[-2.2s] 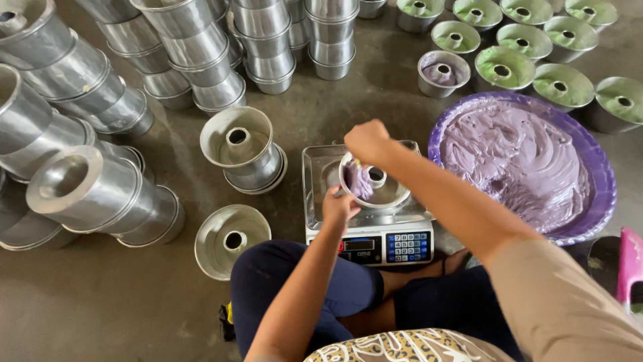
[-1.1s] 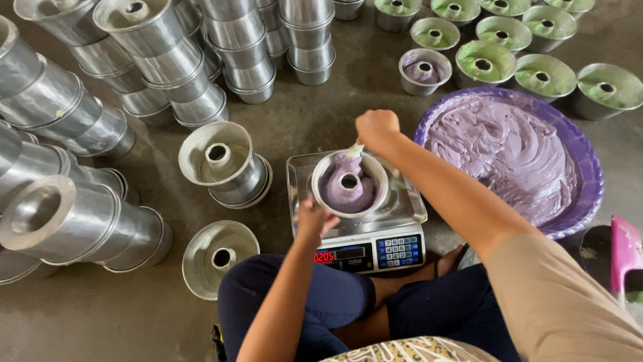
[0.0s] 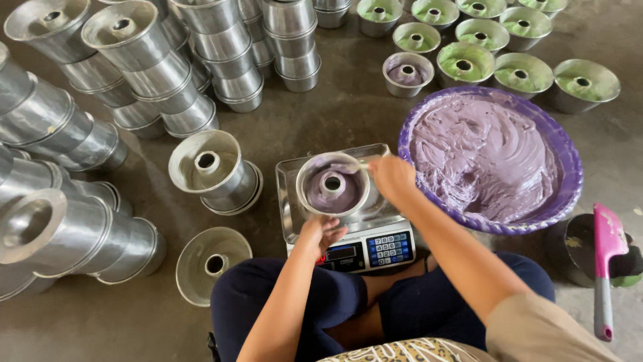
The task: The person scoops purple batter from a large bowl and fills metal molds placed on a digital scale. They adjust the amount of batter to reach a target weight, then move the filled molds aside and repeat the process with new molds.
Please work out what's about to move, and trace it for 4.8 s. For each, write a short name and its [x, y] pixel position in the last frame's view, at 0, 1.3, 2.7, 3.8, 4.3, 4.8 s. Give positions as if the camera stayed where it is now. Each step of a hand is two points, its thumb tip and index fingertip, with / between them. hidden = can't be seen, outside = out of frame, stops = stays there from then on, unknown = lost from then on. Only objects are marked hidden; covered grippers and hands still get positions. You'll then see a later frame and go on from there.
white plastic spoon: [354, 167] [447, 71] [479, 173] [450, 161] [446, 141] [426, 161]
metal ring cake mold: [333, 186] [417, 76] stops
metal ring cake mold: [207, 164] hidden [384, 204] [381, 187] [422, 189] [419, 190]
left hand: [322, 211]/[325, 210] [410, 95]/[386, 85] [355, 221]/[358, 222] [362, 199]/[342, 200] [391, 189]/[391, 192] [385, 190]/[386, 194]
right hand: [372, 167]/[373, 169] [451, 101]/[443, 102] [499, 181]/[492, 174] [449, 160]/[446, 161] [487, 138]/[477, 136] [463, 159]/[451, 155]

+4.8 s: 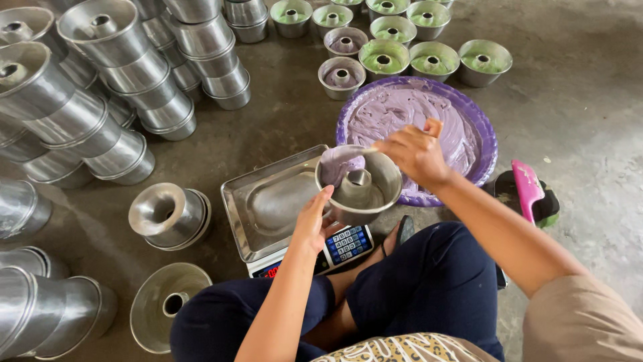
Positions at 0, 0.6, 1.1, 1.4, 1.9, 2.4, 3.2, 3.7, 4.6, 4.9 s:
white plastic spoon: [357, 154] [430, 174] [395, 176] [345, 142] [289, 162] [324, 141] [372, 132] [400, 179] [305, 201] [292, 178]
metal ring cake mold: [359, 182] [343, 189] [321, 180] [332, 179] [292, 188] [296, 192] stops
left hand: [328, 189]/[332, 193] [310, 202]/[315, 206] [305, 200]/[303, 199] [314, 198]/[315, 199] [277, 208]/[274, 210] [287, 216]/[285, 216] [242, 226]/[239, 221] [253, 224]/[251, 219] stops
right hand: [388, 146]/[377, 145] [442, 174]/[435, 174] [399, 170]/[395, 170] [381, 141]/[367, 134] [317, 158]/[307, 151] [333, 154]/[329, 149] [385, 158]/[382, 142] [418, 184]/[412, 184] [331, 216]/[324, 205] [310, 193]/[306, 187]

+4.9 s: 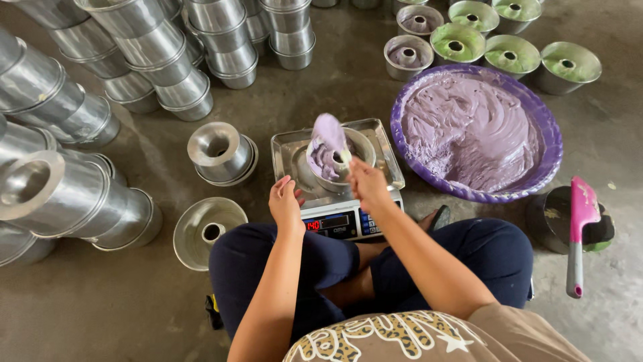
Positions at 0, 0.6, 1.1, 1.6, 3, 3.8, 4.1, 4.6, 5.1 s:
white plastic spoon: [338, 145] [445, 176] [444, 165] [420, 141] [322, 165] [320, 133] [317, 137] [318, 136] [325, 134]
metal ring cake mold: [341, 159] [341, 159] [341, 159] [341, 159] [341, 161] [329, 155] stops
left hand: [291, 183]/[290, 178] [295, 180]/[292, 175] [294, 179]/[293, 175] [293, 183]/[291, 177] [310, 150]/[314, 152] [311, 171]/[307, 168] [303, 162]/[300, 163] [300, 165]/[295, 163] [304, 166]/[300, 166]
right hand: [352, 163]/[348, 157] [459, 184]/[458, 175] [457, 174]/[452, 168] [429, 157]/[428, 150] [324, 151]/[322, 146] [321, 124]/[324, 116] [323, 134]/[322, 126] [329, 130]/[331, 126] [339, 131]/[341, 129]

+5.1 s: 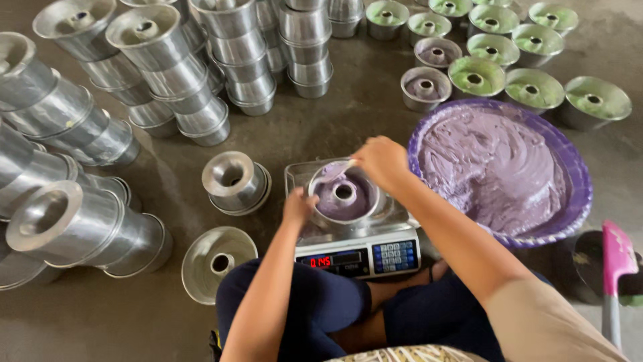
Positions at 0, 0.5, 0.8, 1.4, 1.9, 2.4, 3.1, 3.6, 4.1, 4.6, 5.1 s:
white plastic spoon: [342, 167] [350, 166] [356, 172] [378, 180] [417, 74] [443, 78] [386, 126] [354, 173] [397, 162] [503, 183] [487, 184]
metal ring cake mold: [344, 193] [344, 193] [342, 193] [342, 186] [374, 116] [435, 99] [430, 86] stops
metal ring cake mold: [233, 180] [233, 180] [233, 180] [233, 180] [233, 180] [233, 180] [233, 180] [232, 180] [354, 181] [353, 198] [364, 195]
left hand: [320, 197]/[315, 197] [321, 196]/[317, 192] [316, 199]/[310, 194] [331, 207]/[321, 209] [357, 130]/[359, 131] [420, 112]/[418, 112] [358, 171]/[353, 158] [235, 183]/[238, 158] [318, 182]/[325, 180] [324, 207]/[327, 213] [335, 210]/[337, 217]
right hand: [357, 164]/[358, 162] [365, 165]/[366, 164] [369, 168]/[371, 171] [395, 193]/[388, 185] [420, 106]/[408, 100] [443, 106]/[433, 102] [391, 152]/[380, 146] [364, 200]/[352, 194] [408, 192]/[388, 193] [518, 191]/[509, 187] [511, 188]/[504, 190]

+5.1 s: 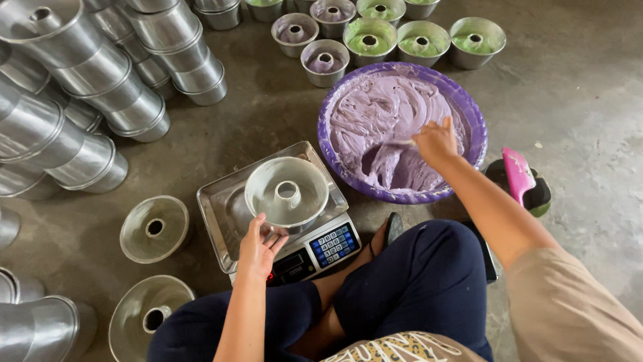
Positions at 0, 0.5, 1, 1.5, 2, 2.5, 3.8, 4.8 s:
white plastic spoon: [400, 144] [374, 166] [364, 125] [359, 124] [398, 104] [410, 160] [303, 140] [395, 176]
metal ring cake mold: [286, 192] [290, 190] [357, 165] [349, 169] [349, 171] [319, 179] [291, 173] [277, 187]
left hand: [261, 217]/[268, 221] [269, 214]/[270, 214] [331, 177]/[333, 176] [316, 180]/[318, 183] [322, 184]/[323, 187] [286, 201]/[296, 202] [271, 201]/[277, 201] [234, 226]/[226, 219]
right hand: [421, 142]/[416, 145] [373, 165]/[377, 172] [397, 118]/[391, 114] [403, 120]/[388, 116] [416, 118]/[413, 110] [424, 161]/[421, 163] [321, 139]/[321, 135] [412, 182]/[408, 180]

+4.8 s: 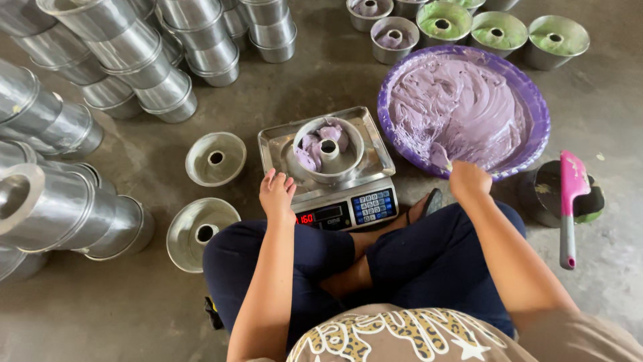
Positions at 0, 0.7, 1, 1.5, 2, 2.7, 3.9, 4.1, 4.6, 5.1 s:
white plastic spoon: [444, 161] [378, 134] [326, 155] [382, 136] [355, 133] [325, 143] [325, 122] [310, 135] [312, 135] [349, 139]
left hand: [283, 176]/[276, 169] [305, 172]/[307, 165] [318, 176]/[319, 166] [315, 181]/[314, 168] [310, 170]/[310, 164] [318, 158]/[311, 150] [313, 181]/[312, 177] [293, 150]/[289, 149] [298, 153]/[289, 147] [331, 169]/[334, 170]
right hand: [461, 169]/[457, 168] [408, 149]/[402, 149] [348, 163]/[340, 156] [396, 148]/[392, 147] [377, 131]/[369, 133] [337, 138]/[331, 135] [333, 111]/[341, 105] [317, 127]/[320, 123] [327, 121]/[328, 121] [368, 143]/[372, 149]

